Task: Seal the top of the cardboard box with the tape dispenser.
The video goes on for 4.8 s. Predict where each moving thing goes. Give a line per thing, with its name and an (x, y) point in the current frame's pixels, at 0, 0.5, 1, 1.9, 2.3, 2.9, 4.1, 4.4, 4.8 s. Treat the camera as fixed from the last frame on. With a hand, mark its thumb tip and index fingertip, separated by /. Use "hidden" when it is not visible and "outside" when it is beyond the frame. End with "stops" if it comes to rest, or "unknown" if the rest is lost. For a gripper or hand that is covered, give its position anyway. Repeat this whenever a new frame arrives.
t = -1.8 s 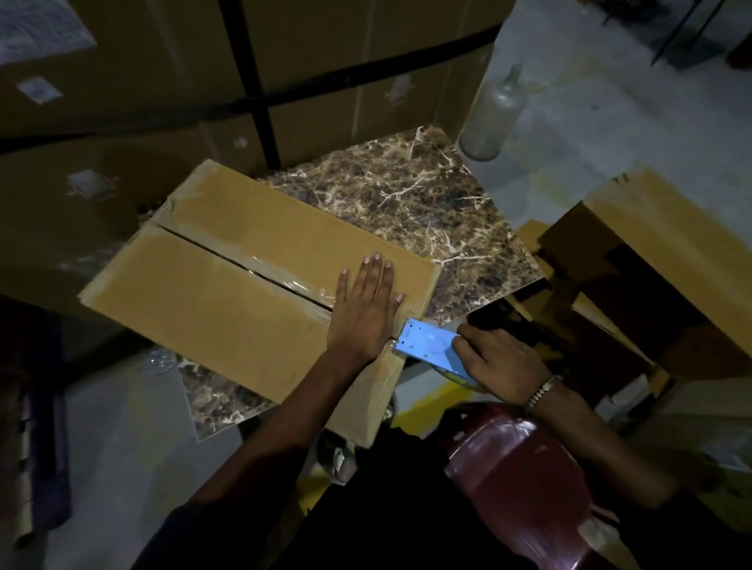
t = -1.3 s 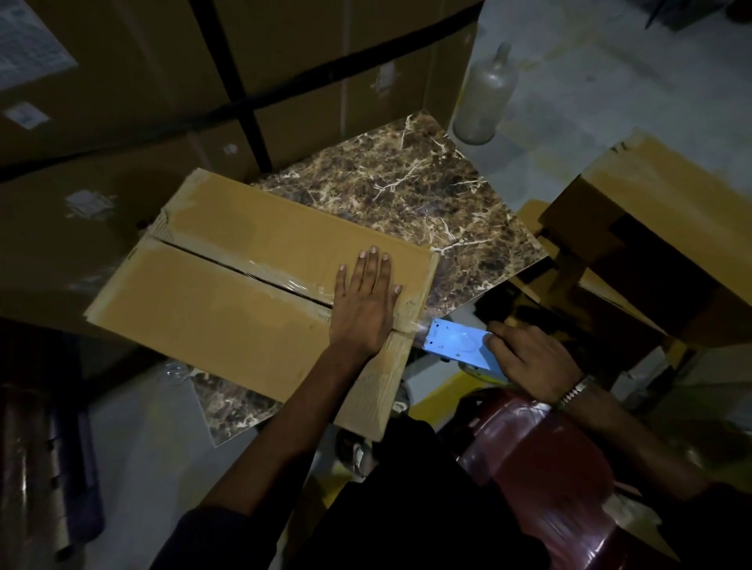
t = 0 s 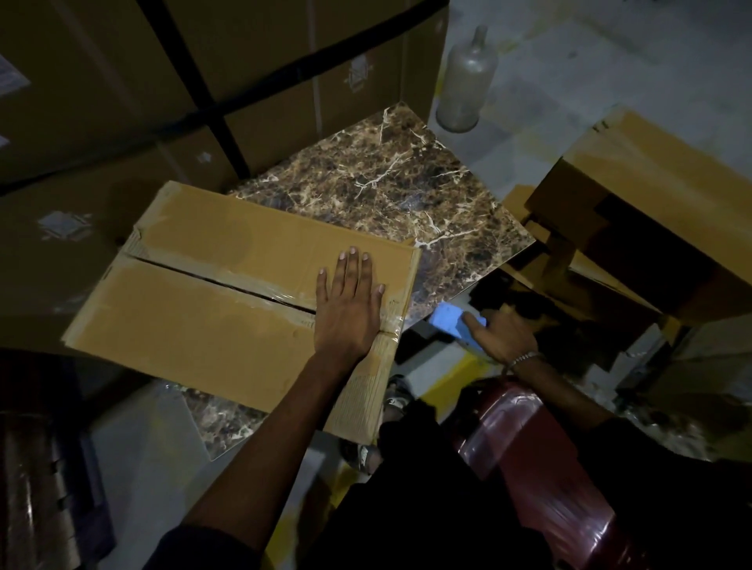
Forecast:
brown cardboard box with taped seam: (247, 301) (254, 301) (249, 304) (249, 308) (261, 294) (253, 268) (277, 241) (271, 248) (265, 251)
blue tape dispenser: (458, 326) (451, 252) (450, 264) stops
left hand: (378, 288)/(362, 257) (399, 327)/(366, 281) (397, 370)/(362, 312) (335, 304)/(308, 273) (212, 273)/(164, 267) (257, 272)/(231, 251) (176, 270)/(149, 304) (241, 277)/(214, 265) (328, 239)/(308, 227)
right hand: (460, 311)/(484, 337) (449, 274)/(459, 261) (372, 307)/(365, 290) (390, 283)/(398, 253) (382, 244)/(389, 217) (333, 214)/(357, 181) (348, 134)/(364, 152) (434, 210)/(434, 236) (438, 281)/(455, 278)

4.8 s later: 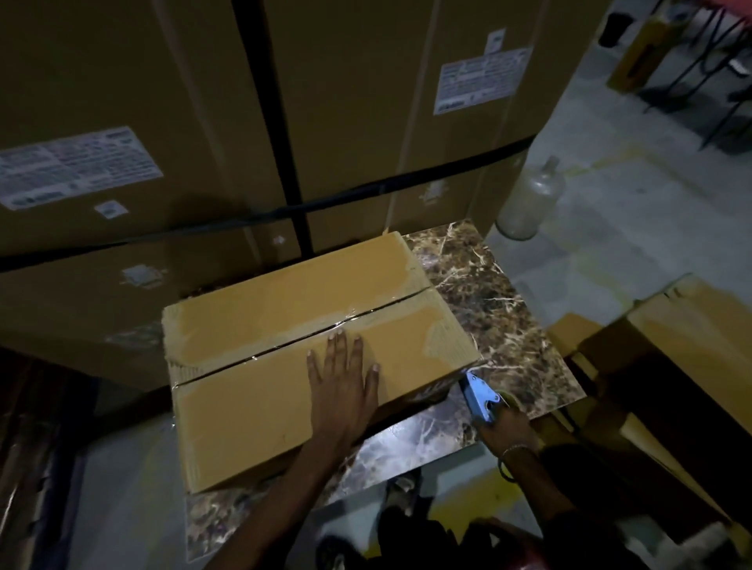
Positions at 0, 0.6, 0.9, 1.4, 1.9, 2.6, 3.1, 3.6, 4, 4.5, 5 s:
brown cardboard box with taped seam: (308, 358) (310, 351) (310, 351) (310, 351) (310, 351) (310, 351) (310, 351) (310, 351) (310, 336) stops
blue tape dispenser: (484, 400) (507, 355) (497, 333) (447, 332) (427, 283) (420, 257) (419, 256) (425, 264) (443, 288) (453, 299) (472, 328)
left hand: (372, 366)/(355, 343) (410, 334)/(402, 321) (438, 297)/(454, 318) (415, 305)/(422, 316) (409, 253)/(403, 261) (403, 224)/(398, 231) (401, 224)/(392, 241) (403, 226)/(398, 229) (412, 227)/(401, 217) (421, 259)/(408, 234) (443, 284)/(423, 258)
right hand: (473, 420)/(490, 419) (511, 364)/(505, 351) (515, 338)/(498, 327) (461, 333)/(446, 324) (433, 283)/(422, 279) (422, 253)/(421, 262) (423, 245)/(424, 257) (430, 254)/(434, 279) (445, 279)/(455, 303) (462, 293)/(470, 311) (478, 319)/(495, 339)

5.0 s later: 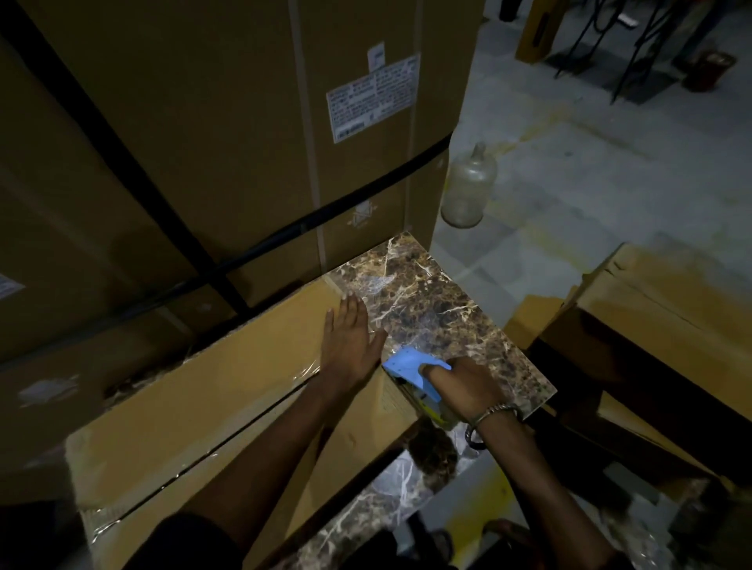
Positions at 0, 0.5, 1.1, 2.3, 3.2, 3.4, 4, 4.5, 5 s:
brown cardboard box with taped seam: (247, 429) (252, 444) (265, 463) (277, 472) (279, 469) (284, 468) (283, 459) (280, 466) (262, 451)
blue tape dispenser: (418, 376) (446, 410) (468, 433) (493, 467) (489, 443) (497, 405) (482, 386) stops
left hand: (382, 326)/(358, 299) (384, 328)/(359, 302) (412, 356)/(389, 324) (432, 377)/(396, 343) (431, 376)/(398, 343) (420, 370)/(399, 340) (445, 404)/(399, 361) (439, 414)/(400, 361) (397, 408)/(379, 366)
right hand: (421, 366)/(443, 386) (453, 405)/(478, 434) (476, 423)/(506, 460) (506, 462)/(511, 483) (494, 450)/(509, 451) (496, 415)/(514, 411) (476, 412)/(488, 393) (461, 394)/(453, 374) (446, 385)/(445, 371)

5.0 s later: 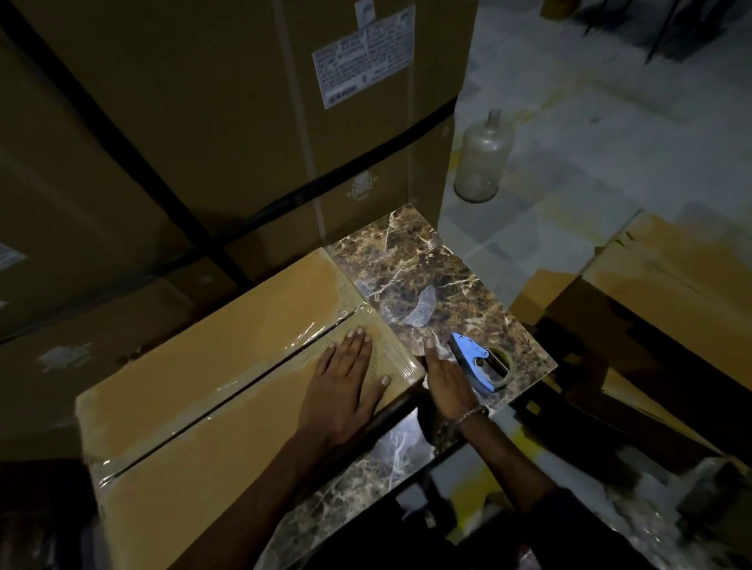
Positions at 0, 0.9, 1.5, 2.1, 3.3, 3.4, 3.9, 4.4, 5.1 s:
brown cardboard box with taped seam: (241, 411) (240, 409) (252, 393) (249, 401) (271, 368) (272, 370) (271, 367) (246, 374) (246, 374)
blue tape dispenser: (479, 362) (479, 362) (479, 362) (479, 362) (479, 362) (479, 362) (474, 352) (407, 312) (130, 488)
left hand: (383, 376)/(367, 336) (349, 351)/(315, 326) (346, 348)/(315, 322) (323, 344)/(284, 333) (347, 290)/(294, 295) (343, 296)/(293, 295) (374, 339)/(351, 318) (329, 319)/(348, 320) (134, 445)/(157, 429)
right hand: (436, 356)/(437, 343) (337, 301)/(345, 272) (306, 274)/(308, 238) (301, 252)/(310, 227) (400, 272)/(408, 297) (417, 283)/(420, 309) (466, 378)/(479, 376) (415, 322)/(425, 308) (166, 472)/(190, 472)

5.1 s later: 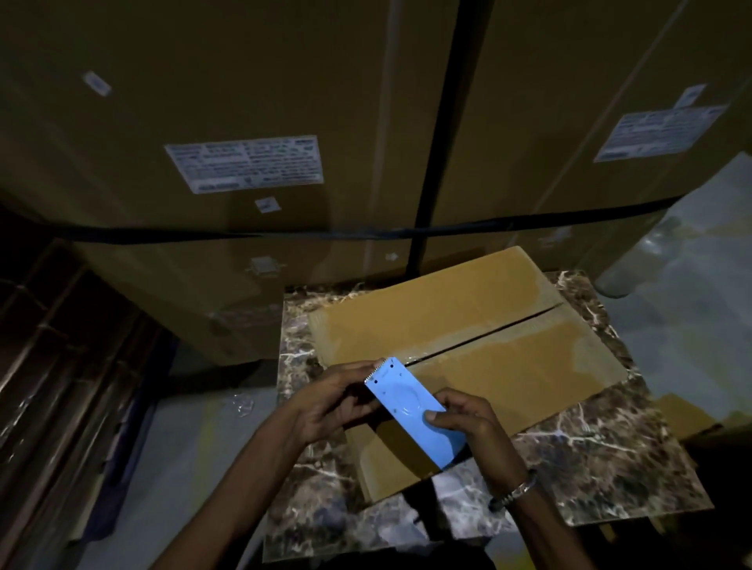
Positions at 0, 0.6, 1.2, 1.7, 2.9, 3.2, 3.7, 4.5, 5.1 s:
brown cardboard box with taped seam: (458, 358) (458, 358) (458, 358) (458, 358) (460, 355) (468, 353) (478, 365) (460, 380) (454, 390)
blue tape dispenser: (414, 411) (332, 363) (314, 348) (319, 348) (338, 399) (357, 444) (366, 454) (378, 527) outside
left hand: (381, 373)/(392, 369) (328, 333)/(335, 332) (311, 305)/(312, 306) (306, 296)/(303, 295) (329, 319)/(330, 307) (327, 320)/(313, 304) (352, 386)/(333, 338) (379, 432)/(363, 366) (377, 434)/(363, 367)
right hand: (424, 412)/(430, 421) (342, 358)/(343, 370) (318, 336)/(338, 359) (318, 330)/(329, 355) (347, 374)/(351, 403) (365, 413)/(381, 451) (365, 423)/(374, 450) (383, 498)/(388, 500) (405, 543)/outside

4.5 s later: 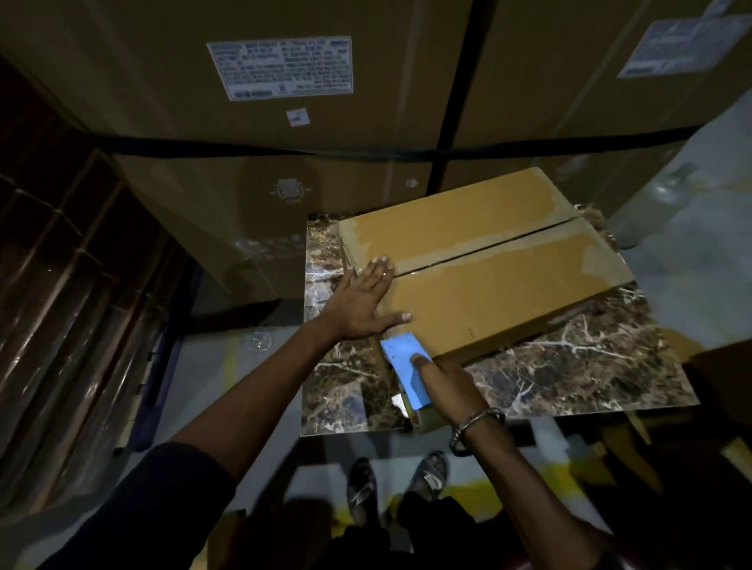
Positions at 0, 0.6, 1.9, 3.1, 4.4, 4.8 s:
brown cardboard box with taped seam: (482, 268) (477, 277) (485, 281) (486, 271) (493, 245) (475, 249)
blue tape dispenser: (411, 374) (430, 409) (517, 388) (542, 375) stops
left hand: (407, 314)/(390, 264) (406, 315)/(391, 264) (418, 327)/(394, 293) (398, 301)/(364, 284) (360, 210)/(331, 205) (347, 207)/(343, 226)
right hand: (415, 354)/(417, 364) (434, 386)/(439, 423) (518, 385)/(521, 402) (438, 301)/(446, 276) (415, 276)/(422, 248) (413, 275)/(421, 246)

